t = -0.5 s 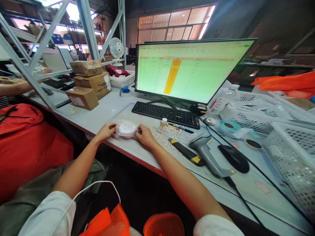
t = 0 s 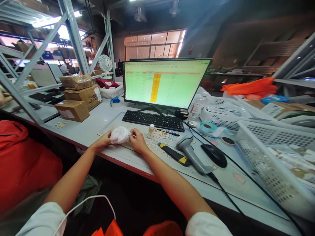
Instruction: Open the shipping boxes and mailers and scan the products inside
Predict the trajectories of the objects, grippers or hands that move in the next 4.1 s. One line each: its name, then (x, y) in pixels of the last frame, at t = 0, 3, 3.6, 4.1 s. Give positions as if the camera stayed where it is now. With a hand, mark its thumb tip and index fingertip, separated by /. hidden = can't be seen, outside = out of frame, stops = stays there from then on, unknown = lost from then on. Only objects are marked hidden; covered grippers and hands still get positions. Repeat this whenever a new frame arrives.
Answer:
gray barcode scanner: (191, 152) (191, 152) (187, 146) (150, 137)
left hand: (119, 141)/(120, 132) (125, 131)/(124, 132) (123, 132)/(125, 128) (132, 143)/(129, 135)
right hand: (131, 137)/(131, 136) (221, 172)/(223, 160) (186, 154)/(193, 151) (151, 147)/(158, 147)

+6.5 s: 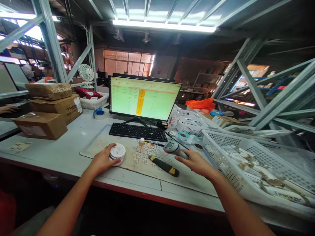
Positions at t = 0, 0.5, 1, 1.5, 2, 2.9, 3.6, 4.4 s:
gray barcode scanner: (174, 149) (168, 140) (161, 143) (154, 150) (153, 153) (153, 153) (172, 151) (173, 144)
small bottle with white cap: (142, 143) (139, 144) (137, 144) (136, 146) (137, 143) (137, 144) (137, 144) (131, 141)
left hand: (118, 159)/(115, 146) (147, 143)/(146, 136) (134, 137)/(136, 138) (132, 139)/(135, 141) (132, 139)/(134, 141) (131, 138)/(135, 140) (134, 139)/(139, 140) (133, 127)/(133, 126)
right hand: (174, 156)/(177, 158) (168, 147)/(172, 149) (163, 150)/(164, 152) (156, 157)/(155, 156) (156, 161)/(156, 159) (156, 159)/(154, 157) (172, 158)/(177, 153) (142, 136)/(141, 131)

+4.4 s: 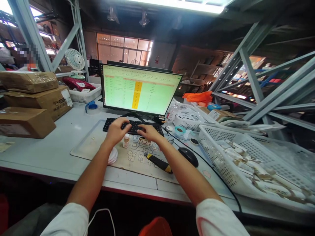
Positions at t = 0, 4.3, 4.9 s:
gray barcode scanner: (170, 141) hidden (166, 147)
yellow padded mailer: hidden outside (118, 163)
left hand: (128, 125)/(128, 123) outside (91, 147)/(90, 146)
right hand: (138, 133)/(137, 127) (148, 156)/(148, 149) (165, 153)/(168, 149)

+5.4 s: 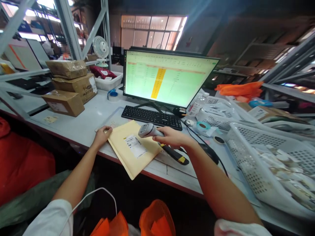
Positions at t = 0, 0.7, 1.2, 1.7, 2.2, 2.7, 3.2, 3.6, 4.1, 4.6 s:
gray barcode scanner: (149, 131) (198, 157) stops
black and yellow utility knife: (175, 155) (175, 155) (175, 155) (169, 148) (190, 128) (157, 126) (181, 137) (182, 142) (184, 153) (189, 175)
yellow padded mailer: (134, 147) (132, 147) (133, 147) (135, 148) (130, 125) (138, 137) (132, 127) (136, 127) (119, 126) (130, 132)
left hand: (112, 129)/(112, 129) (112, 128)/(111, 129) (113, 128)/(112, 129) (117, 131)/(116, 130) (121, 105)/(119, 106) (133, 119)/(131, 122) (122, 119)/(119, 119) (133, 117)/(130, 117) (128, 112)/(124, 118) (126, 111)/(123, 109)
right hand: (154, 139)/(156, 139) (176, 125)/(175, 121) (162, 123)/(166, 122) (169, 151)/(167, 145) (184, 129)/(181, 122) (153, 130)/(146, 117) (180, 137)/(181, 133) (159, 141)/(157, 132) (132, 125)/(130, 118) (134, 148)/(134, 144)

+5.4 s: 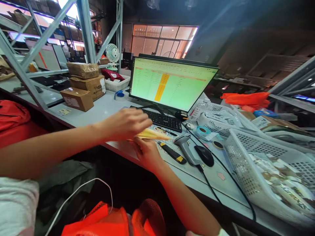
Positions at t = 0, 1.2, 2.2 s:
yellow padded mailer: (148, 134) (161, 152) (199, 186)
left hand: (140, 125)/(141, 125) (129, 172)/(133, 157) (127, 162)/(127, 166)
right hand: (132, 144)/(128, 141) (197, 158)/(182, 156) (239, 176)/(238, 177)

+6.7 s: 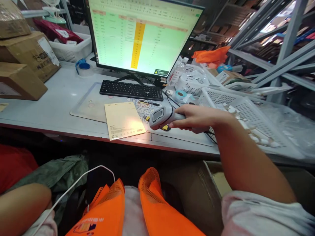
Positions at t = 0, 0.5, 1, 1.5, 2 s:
gray barcode scanner: (164, 117) (173, 109) (175, 118) stops
right hand: (170, 126)/(173, 121) (170, 114)/(176, 114) (176, 100)/(180, 95) (147, 99)/(146, 94) (122, 109)/(122, 101)

